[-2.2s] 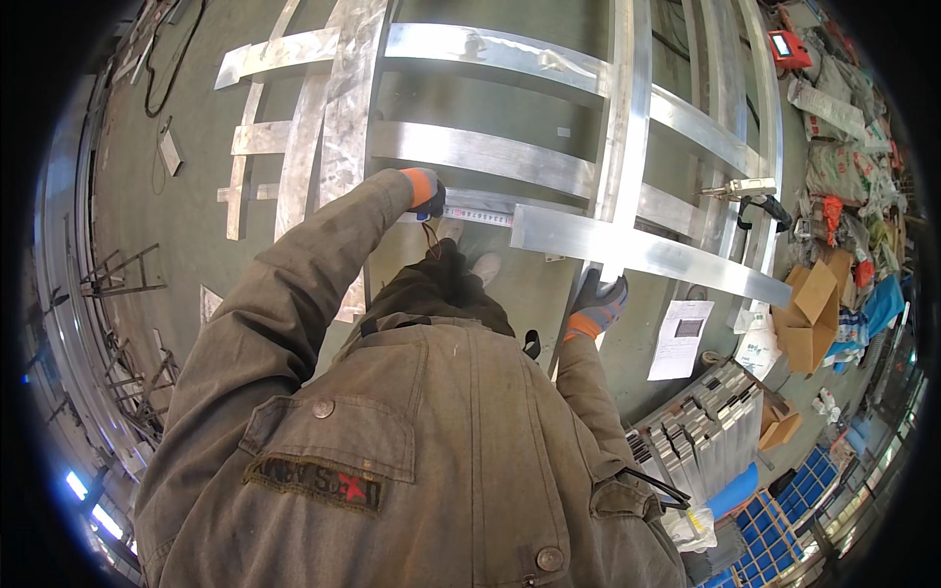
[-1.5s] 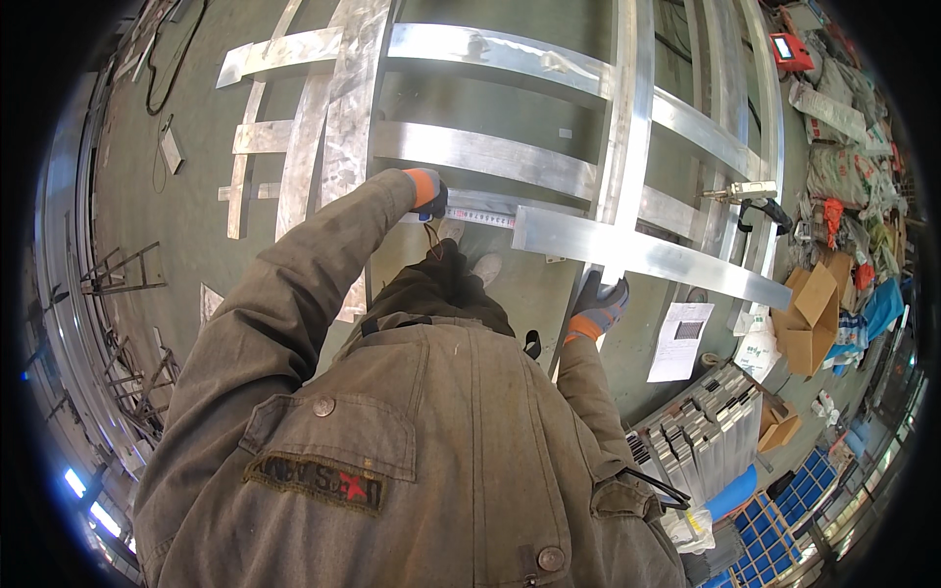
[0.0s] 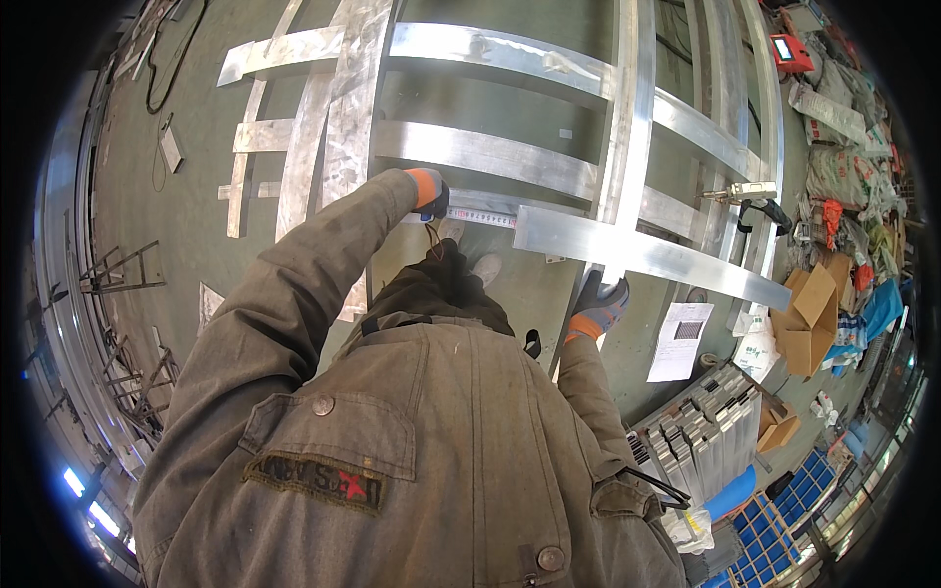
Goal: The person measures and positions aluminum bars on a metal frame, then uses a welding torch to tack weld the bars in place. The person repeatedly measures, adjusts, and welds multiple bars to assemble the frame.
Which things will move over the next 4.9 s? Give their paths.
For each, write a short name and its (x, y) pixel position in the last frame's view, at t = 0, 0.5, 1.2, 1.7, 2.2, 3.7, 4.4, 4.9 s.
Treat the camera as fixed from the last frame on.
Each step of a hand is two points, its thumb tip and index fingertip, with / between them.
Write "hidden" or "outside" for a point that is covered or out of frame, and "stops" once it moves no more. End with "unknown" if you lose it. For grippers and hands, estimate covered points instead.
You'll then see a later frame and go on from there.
white and blue tape measure: (428, 213) (424, 214) (386, 241) (465, 360) (564, 376) hidden hidden hidden
short flat aluminum bar: (656, 254) (656, 254) (656, 254) (656, 254) (656, 254) (656, 254) (655, 240) (650, 230)
left hand: (439, 215)/(438, 212) (431, 214)/(431, 212) (398, 215)/(404, 219) (477, 346)/(480, 337) (579, 379)/(602, 352) (632, 330)/(635, 286) (601, 318)/(609, 281) (605, 314)/(612, 269)
right hand: (597, 272)/(622, 279) (596, 271)/(620, 279) (597, 270)/(610, 272) (622, 372)/(631, 369) (708, 376)/(709, 369) (770, 210)/(772, 188) (636, 277)/(651, 240) (624, 256)/(635, 211)

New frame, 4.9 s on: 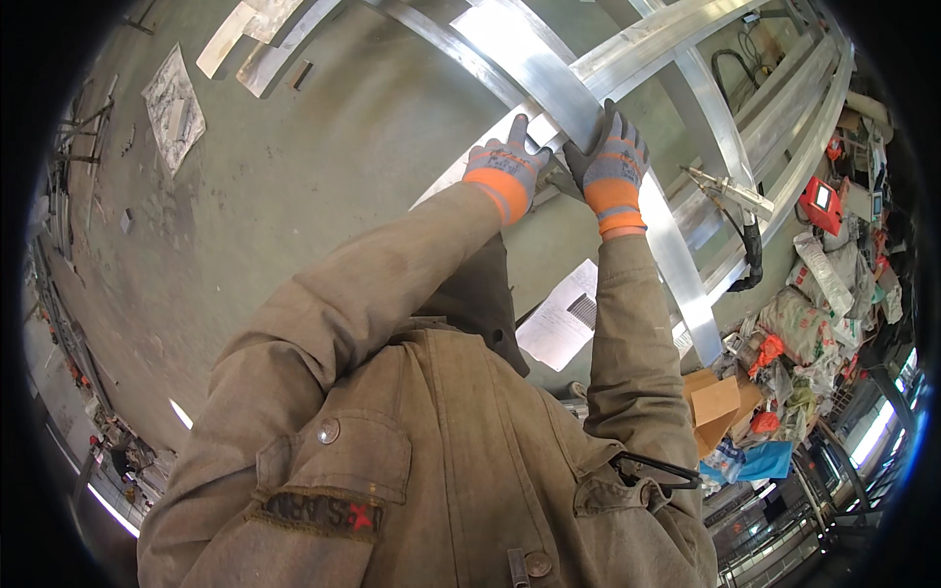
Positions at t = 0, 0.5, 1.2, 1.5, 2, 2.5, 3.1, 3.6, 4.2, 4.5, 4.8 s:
short flat aluminum bar: (613, 151) (615, 151) (615, 150) (615, 151) (615, 151) (614, 150) (613, 150) (593, 188) stops
left hand: (509, 191)/(547, 152) (516, 185)/(543, 151) (516, 185)/(543, 151) (514, 186)/(544, 151) (510, 183)/(543, 151) (513, 183)/(541, 151) (512, 184)/(545, 150) (503, 189)/(529, 156) (532, 166)/(524, 174) (542, 153)/(521, 174) (552, 146)/(522, 176)
right hand: (569, 142)/(610, 102) (570, 141)/(609, 104) (569, 141)/(608, 103) (569, 141)/(608, 103) (568, 142)/(607, 104) (568, 143)/(607, 104) (567, 141)/(606, 103) (606, 145)/(648, 119) (643, 131)/(645, 123) (627, 105)/(627, 98) (758, 188)/(764, 180)

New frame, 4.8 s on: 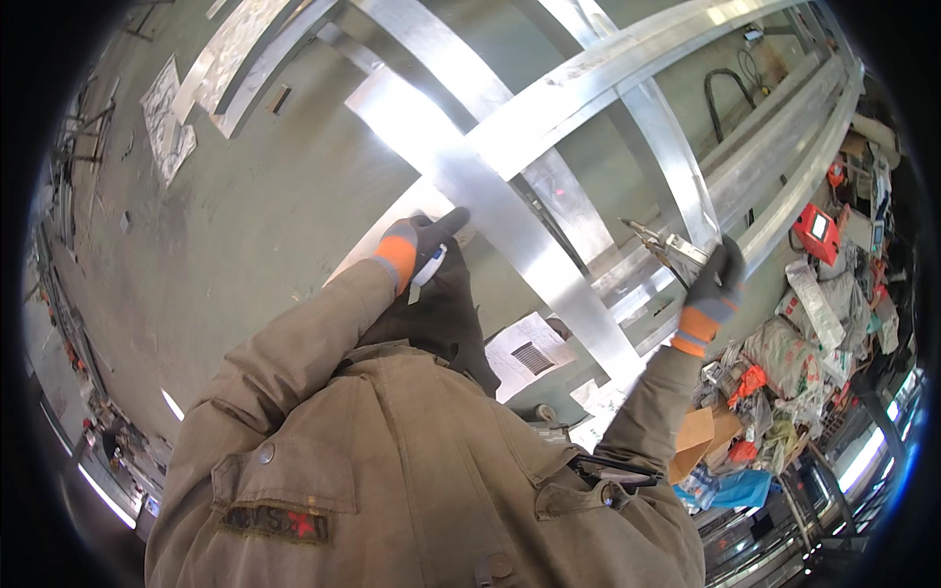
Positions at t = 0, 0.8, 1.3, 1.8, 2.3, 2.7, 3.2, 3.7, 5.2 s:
white and blue tape measure: (429, 265) (422, 253) (422, 251) (429, 255) (432, 256) (432, 259) (430, 258) (405, 279) (251, 59)
silver welding torch with black hose: (688, 256) (684, 267) (761, 312) (661, 202) (641, 117) (619, 109) stops
left hand: (461, 214)/(442, 238) (449, 197)/(437, 229) (449, 196)/(440, 232) (459, 204)/(443, 235) (461, 203)/(448, 236) (460, 204)/(449, 234) (460, 205)/(448, 237) (446, 243)/(430, 249) (257, 63)/(259, 64)
right hand: (708, 250)/(717, 240) (679, 288)/(683, 273) (739, 337)/(740, 328) (652, 248)/(649, 207) (649, 136)/(636, 134) (625, 126)/(614, 139) (621, 143)/(620, 143) (593, 218)/(599, 201) (390, 232)/(397, 230)

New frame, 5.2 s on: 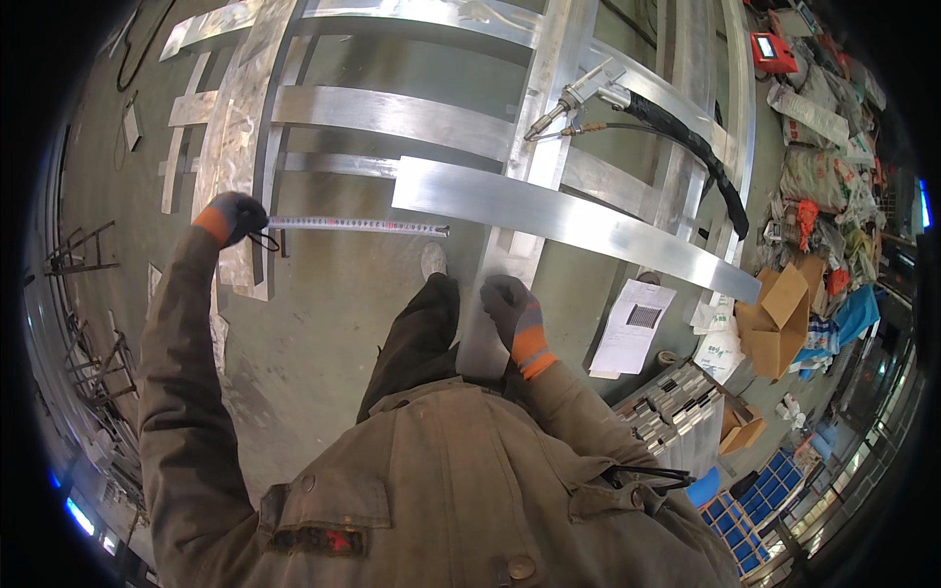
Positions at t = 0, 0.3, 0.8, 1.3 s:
white and blue tape measure: (250, 222) (273, 189) (299, 176) (316, 174)
left hand: (259, 223)/(261, 222) (285, 190)/(284, 191) (312, 180)/(309, 180) (323, 180)/(323, 181)

